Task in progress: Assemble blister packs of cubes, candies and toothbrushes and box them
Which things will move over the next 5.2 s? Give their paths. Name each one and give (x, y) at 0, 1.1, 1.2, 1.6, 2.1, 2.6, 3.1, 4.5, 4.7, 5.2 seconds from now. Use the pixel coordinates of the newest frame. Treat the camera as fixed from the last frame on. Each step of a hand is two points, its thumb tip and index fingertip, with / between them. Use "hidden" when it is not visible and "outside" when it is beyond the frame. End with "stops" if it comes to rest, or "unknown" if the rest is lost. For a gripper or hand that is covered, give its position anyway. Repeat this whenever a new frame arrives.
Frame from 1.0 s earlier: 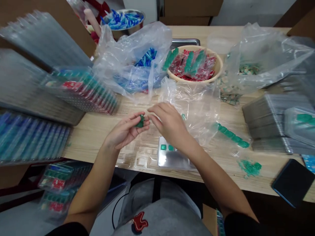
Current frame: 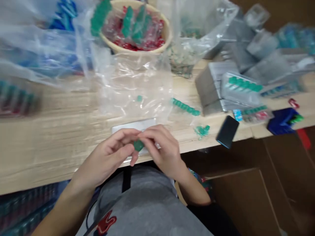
small green cube: (139, 145) (151, 151) (154, 150) (152, 149) (137, 143) (126, 140) (128, 139) (136, 131) stops
small green cube: hidden (143, 153) (145, 151) (135, 155) (121, 145) hidden hidden (107, 145) (107, 145) (102, 148)
left hand: (135, 143)/(141, 133) (153, 154)/(150, 150) (155, 151)/(155, 144) (151, 151)/(149, 146) (131, 136)/(134, 137) (125, 144)/(124, 141) (122, 145)/(126, 141) (108, 147)/(110, 139) (106, 146)/(108, 138) (94, 149)/(107, 143)
right hand: (146, 138)/(137, 138) (189, 132)/(184, 125) (185, 135)/(180, 126) (152, 156)/(149, 145) (157, 137)/(150, 132) (158, 136)/(152, 134) (134, 144)/(123, 137) (132, 134)/(132, 130) (132, 132)/(134, 131) (133, 137)/(127, 131)

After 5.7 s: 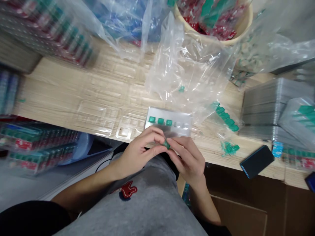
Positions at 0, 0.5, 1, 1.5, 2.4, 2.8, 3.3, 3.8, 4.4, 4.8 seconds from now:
small green cube: (166, 144) (178, 124) (175, 125) (177, 125) stops
small green cube: (236, 147) (236, 147) (236, 147) (233, 151) (236, 162) (223, 156) (228, 155) (228, 156) (218, 153) (198, 152)
left hand: (167, 146)/(165, 147) (161, 144)/(162, 141) (167, 128)/(172, 123) (170, 127)/(176, 116) (234, 163)/(251, 162) (223, 152)/(230, 155) (221, 157)/(231, 156) (225, 152)/(232, 152) (206, 154)/(220, 153) (197, 156)/(201, 154)
right hand: (168, 151)/(165, 140) (178, 126)/(176, 121) (178, 135)/(180, 126) (239, 152)/(237, 149) (237, 165)/(254, 159) (227, 160)/(240, 152) (226, 162)/(236, 161) (233, 164)/(240, 157) (215, 160)/(230, 151) (196, 159)/(204, 150)

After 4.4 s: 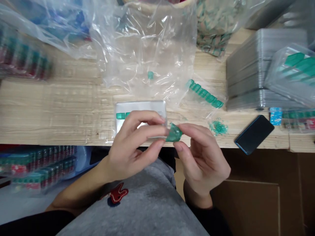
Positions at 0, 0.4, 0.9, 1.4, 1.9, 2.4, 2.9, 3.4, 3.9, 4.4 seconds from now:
small green cube: (174, 133) (160, 138) (152, 121) (153, 124) (148, 129) (148, 135) (160, 114) stops
left hand: (161, 138)/(173, 133) (158, 142)/(163, 138) (146, 131)/(150, 129) (148, 126)/(151, 121) (143, 130)/(143, 131) (145, 136)/(148, 136) (145, 134)/(145, 135) (140, 131)/(147, 133) (134, 125)/(144, 125) (88, 29)/(101, 40)
right hand: (173, 142)/(174, 126) (164, 146)/(160, 133) (167, 120)/(163, 116) (157, 128)/(153, 125) (153, 136)/(146, 124) (152, 143)/(144, 129) (158, 116)/(155, 111) (159, 119)/(154, 106) (172, 130)/(170, 120) (191, 80)/(202, 65)

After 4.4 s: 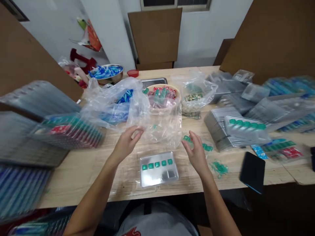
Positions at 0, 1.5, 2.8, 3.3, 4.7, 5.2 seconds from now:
large clear plastic bag, nearly empty: (161, 125) (191, 15) (223, 87) stops
stack of clear blister trays: (158, 170) (158, 170) (158, 170) (157, 170) (124, 116) (155, 151)
clear blister tray with a row of green cubes: (157, 165) (157, 165) (157, 165) (156, 165) (123, 111) (153, 145)
small green cube: (157, 165) (157, 165) (157, 165) (157, 165) (122, 109) (151, 143)
small green cube: (164, 163) (164, 163) (164, 163) (164, 163) (129, 109) (158, 148)
small green cube: (170, 161) (170, 161) (170, 161) (170, 161) (134, 107) (165, 153)
left hand: (142, 131)/(143, 131) (182, 29)/(181, 17) (150, 177)/(155, 179) (155, 179)/(154, 188) (114, 119)/(113, 116) (141, 149)/(140, 145)
right hand: (183, 140)/(187, 131) (198, 151)/(194, 141) (182, 167)/(181, 161) (168, 181)/(172, 162) (176, 155)/(175, 150) (171, 145)/(156, 144)

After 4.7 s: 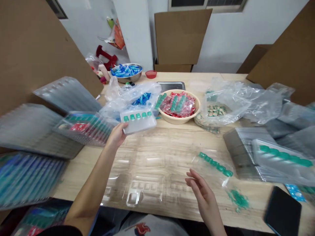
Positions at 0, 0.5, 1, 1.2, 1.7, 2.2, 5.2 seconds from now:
stack of clear blister trays: (139, 122) (168, 170) (182, 171) (186, 174) (190, 175) (193, 177) (271, 164)
clear blister tray with a row of green cubes: (138, 117) (166, 163) (171, 166) (172, 167) (170, 184) (155, 164) hidden
small green cube: (138, 116) (165, 160) (171, 164) (173, 165) (169, 183) (162, 160) hidden
small green cube: (144, 115) (171, 166) (171, 170) (174, 173) (176, 202) (153, 177) hidden
small green cube: (150, 114) (179, 173) (176, 182) (178, 185) (184, 228) (149, 203) hidden
left hand: (129, 125)/(129, 122) (154, 167)/(154, 162) (173, 199)/(175, 208) (171, 206)/(176, 213) outside (141, 198)/(136, 220) (149, 170)/(153, 169)
right hand: (191, 179)/(188, 170) (190, 172)/(170, 162) (184, 207)/(172, 180) (183, 214)/(178, 192) unknown

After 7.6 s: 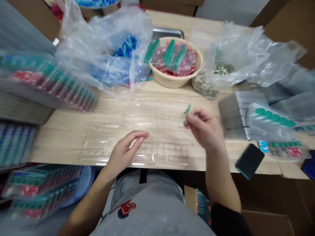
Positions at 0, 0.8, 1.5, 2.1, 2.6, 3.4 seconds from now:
small bunch of green and tan wrapped candies: (187, 115) (155, 143) (151, 145) (146, 141) (138, 137) (140, 134)
left hand: (143, 138)/(148, 136) (149, 143)/(148, 142) (147, 146)/(147, 144) (143, 143)/(143, 141) (137, 137)/(134, 139) (139, 137)/(136, 136)
right hand: (185, 115)/(188, 116) (154, 147)/(159, 142) (153, 150)/(154, 148) (164, 129)/(164, 125) (208, 66)/(208, 76) (204, 75)/(208, 71)

